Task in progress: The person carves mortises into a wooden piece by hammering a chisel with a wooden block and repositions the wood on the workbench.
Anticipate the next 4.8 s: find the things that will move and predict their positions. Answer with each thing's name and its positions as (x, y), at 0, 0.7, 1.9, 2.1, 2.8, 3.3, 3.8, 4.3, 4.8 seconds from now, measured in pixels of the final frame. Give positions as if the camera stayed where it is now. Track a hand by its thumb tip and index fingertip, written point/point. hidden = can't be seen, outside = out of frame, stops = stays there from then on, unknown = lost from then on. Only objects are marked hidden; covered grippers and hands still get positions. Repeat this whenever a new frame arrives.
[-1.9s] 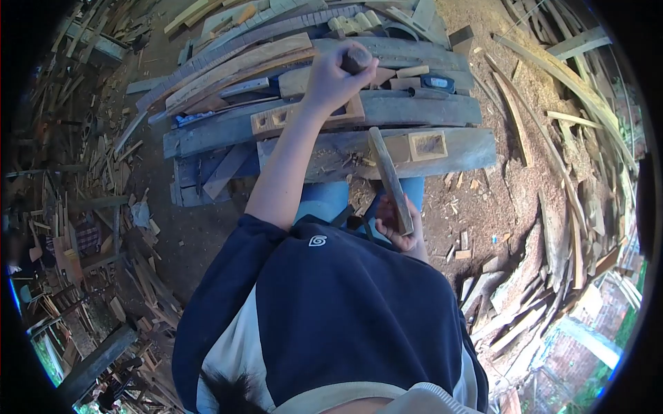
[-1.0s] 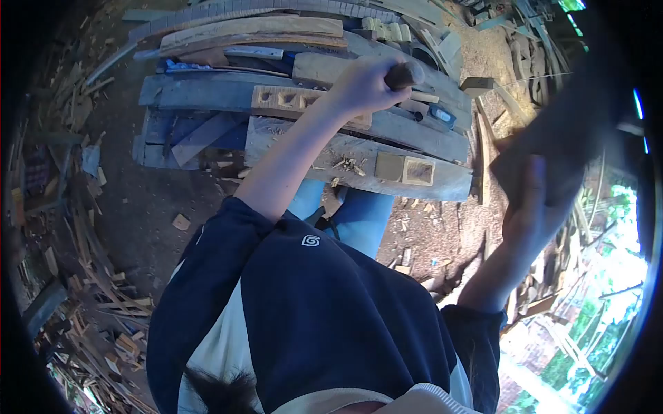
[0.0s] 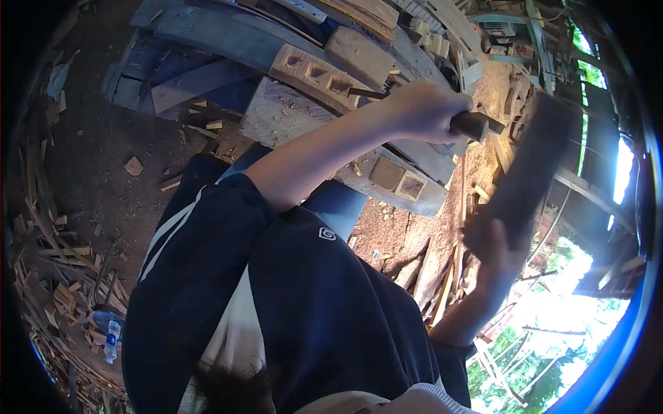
chisel with wooden handle: (463, 124) (464, 126) (462, 103) (462, 106) (465, 117) (468, 124) (465, 119) (465, 127) (465, 135)
flat dark wooden block: (526, 171) (506, 164) (540, 180) (555, 195) (579, 239) (501, 157) (530, 170) (571, 229) (496, 166)
left hand: (457, 136)/(459, 115) (456, 137)/(457, 118) (455, 118)/(454, 98) (456, 120)/(456, 103) (460, 130)/(457, 112) (457, 132)/(457, 114) (457, 133)/(459, 114) (457, 134)/(458, 118) (457, 143)/(452, 126)
right hand: (497, 223)/(516, 201) (484, 205)/(503, 184) (502, 211)/(513, 196) (486, 199)/(509, 190) (513, 204)/(535, 187) (483, 196)/(504, 179) (506, 207)/(520, 192) (534, 250)/(546, 214) (495, 211)/(508, 201)

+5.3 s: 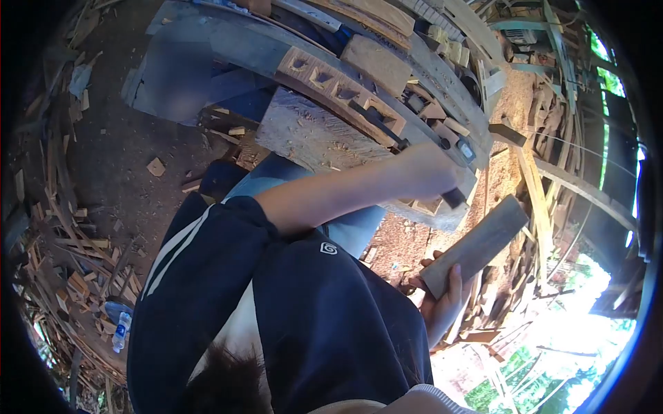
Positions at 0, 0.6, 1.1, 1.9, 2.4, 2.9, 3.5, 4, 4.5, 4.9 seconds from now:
chisel with wooden handle: (449, 193) (429, 355) (339, 183) (484, 158) (489, 159) (489, 155) (487, 138) (485, 145) (462, 159) (474, 170)
flat dark wooden block: (476, 246) (401, 202) (409, 185) (387, 213) (401, 210) (400, 210) (521, 191) (594, 272) (493, 196) (550, 259)
left hand: (434, 190)/(441, 178) (421, 336)/(438, 344) (403, 268)/(409, 258) (466, 154)/(463, 142) (468, 158)/(470, 145) (468, 159)/(472, 141) (472, 147)/(473, 127) (471, 150)/(472, 132) (455, 161)/(460, 142) (456, 170)/(462, 150)
right hand: (460, 265)/(470, 254) (374, 255)/(384, 240) (375, 236)/(382, 227) (381, 211)/(384, 204) (395, 211)/(403, 203) (393, 213)/(400, 205) (516, 248)/(507, 231) (550, 250)/(551, 243) (482, 241)/(496, 229) (531, 281)/(525, 263)

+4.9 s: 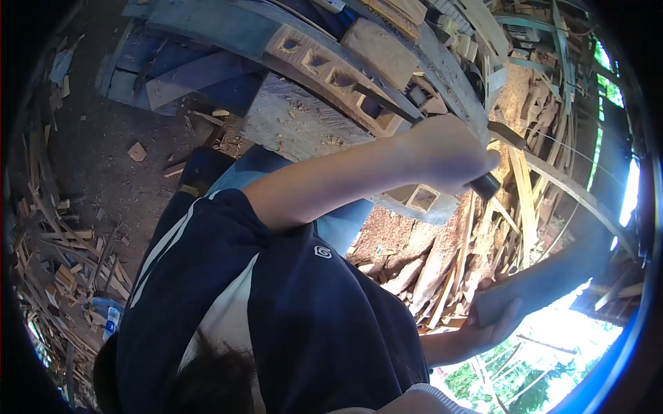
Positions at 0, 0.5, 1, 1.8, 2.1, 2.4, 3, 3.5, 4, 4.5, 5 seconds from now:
chisel with wooden handle: (481, 183) (492, 172) (494, 163) (490, 154) (490, 153) (488, 156) (478, 160) (470, 166) (413, 197) (335, 121) (325, 92)
flat dark wooden block: (544, 282) (539, 266) (531, 257) (516, 202) (524, 205) (567, 311) (554, 257) (538, 275) (403, 229) (361, 197) (361, 196)
left hand: (462, 181)/(471, 161) (474, 177)/(476, 158) (473, 167)/(479, 147) (475, 157)/(478, 140) (477, 159)/(479, 141) (474, 161)/(476, 144) (465, 162)/(467, 146) (460, 167)/(462, 151) (396, 214)/(409, 161) (326, 136)/(334, 79) (325, 111)/(338, 68)
right hand: (524, 301)/(518, 279) (512, 291)/(507, 274) (512, 283)/(503, 268) (495, 239)/(508, 232) (509, 253)/(516, 235) (539, 259)/(544, 246) (533, 277)/(527, 254) (508, 291)/(509, 268) (385, 256)/(390, 243) (338, 220)/(351, 210) (347, 221)/(352, 212)

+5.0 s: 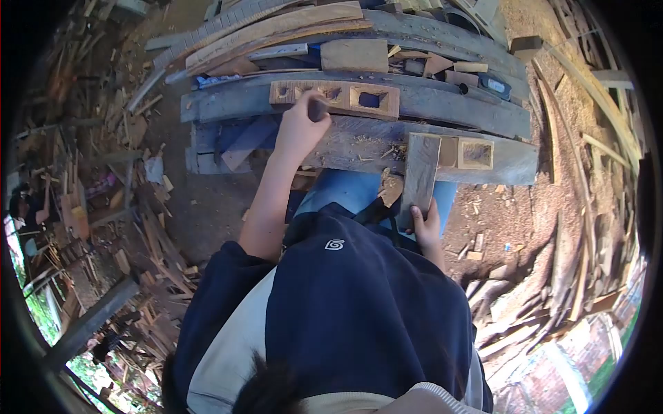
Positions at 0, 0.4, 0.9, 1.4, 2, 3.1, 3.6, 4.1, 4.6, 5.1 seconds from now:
chisel with wooden handle: (317, 108) (290, 90) (281, 47) (230, 115) (323, 92) (343, 107) (268, 55) (313, 58) (340, 58) (467, 131)
flat dark wooden block: (418, 179) (415, 180) (416, 181) (416, 181) (415, 179) (415, 178) (415, 177) (417, 177) (415, 176) (407, 195)
wooden piece with four square mortises: (335, 97) (333, 95) (325, 40) (349, 71) (353, 92) (356, 95) stops
left hand: (326, 119)/(315, 88) (300, 113)/(292, 74) (280, 53)/(292, 28) (296, 75)/(323, 50) (327, 115)/(331, 84) (342, 112)/(348, 92) (301, 32)/(292, 41) (351, 45)/(341, 51) (382, 54)/(367, 56) (464, 137)/(464, 123)
right hand: (412, 206)/(419, 198) (417, 205)/(422, 201) (418, 207)/(423, 202) (419, 208)/(424, 204) (417, 206)/(423, 204) (417, 204)/(423, 200) (418, 203)/(422, 197) (419, 203)/(423, 195) (417, 203)/(420, 196) (404, 215)/(398, 200)

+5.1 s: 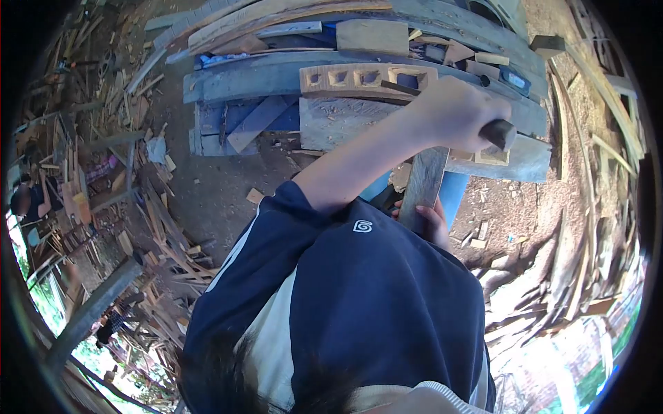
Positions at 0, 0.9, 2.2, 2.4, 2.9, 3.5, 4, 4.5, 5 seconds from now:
chisel with wooden handle: (494, 131) (506, 125) (513, 115) (511, 114) (511, 108) (509, 90) (506, 83) stops
left hand: (490, 137)/(492, 123) (489, 131)/(495, 112) (491, 117)/(494, 106) (487, 114)/(493, 104) (487, 111)/(492, 99) (483, 99)/(492, 88) (481, 94)/(490, 83) (483, 92)/(488, 78) (492, 91)/(488, 73)
right hand: (419, 208)/(413, 190) (414, 204)/(416, 188) (417, 199)/(415, 190) (418, 200)/(416, 190) (416, 199)/(417, 189) (416, 197)/(415, 189) (415, 198)/(416, 187) (415, 197)/(416, 186) (426, 202)/(432, 192)

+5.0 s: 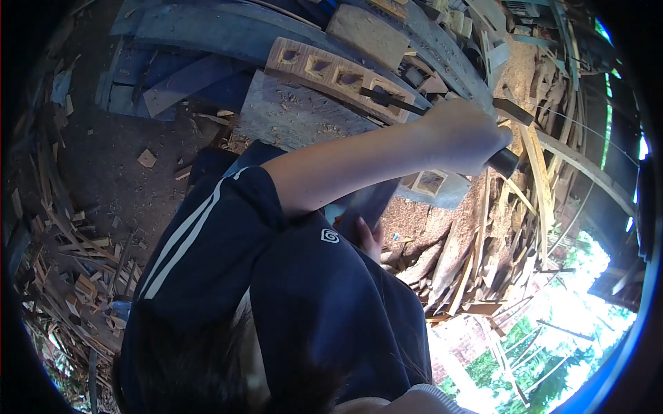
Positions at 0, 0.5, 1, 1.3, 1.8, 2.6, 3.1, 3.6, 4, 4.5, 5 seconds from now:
chisel with wooden handle: (499, 160) (498, 151) (495, 145) (495, 148) (491, 147) (489, 145) (479, 141) (495, 173) (497, 168) (497, 165) (458, 182)
flat dark wooden block: (366, 206) (528, 222) (528, 219) (512, 196) (552, 245) (568, 276) (500, 187) (549, 275) (546, 278) (544, 273) (533, 277)
left hand: (479, 160)/(485, 144) (480, 151)/(487, 136) (486, 147)/(487, 130) (482, 150)/(482, 133) (482, 151)/(488, 135) (474, 145)/(477, 131) (460, 143)/(466, 126) (473, 168)/(486, 148) (477, 170)/(489, 145) (474, 165)/(490, 141) (457, 189)/(453, 162)
right hand: (361, 221)/(364, 209) (508, 266)/(516, 241) (497, 269)/(515, 245) (492, 249)/(515, 234) (528, 268)/(535, 247) (543, 276)/(541, 254) (499, 235)/(508, 221) (540, 286)/(538, 267) (532, 287)/(530, 267) (529, 283)/(524, 262) (519, 287)/(515, 269)

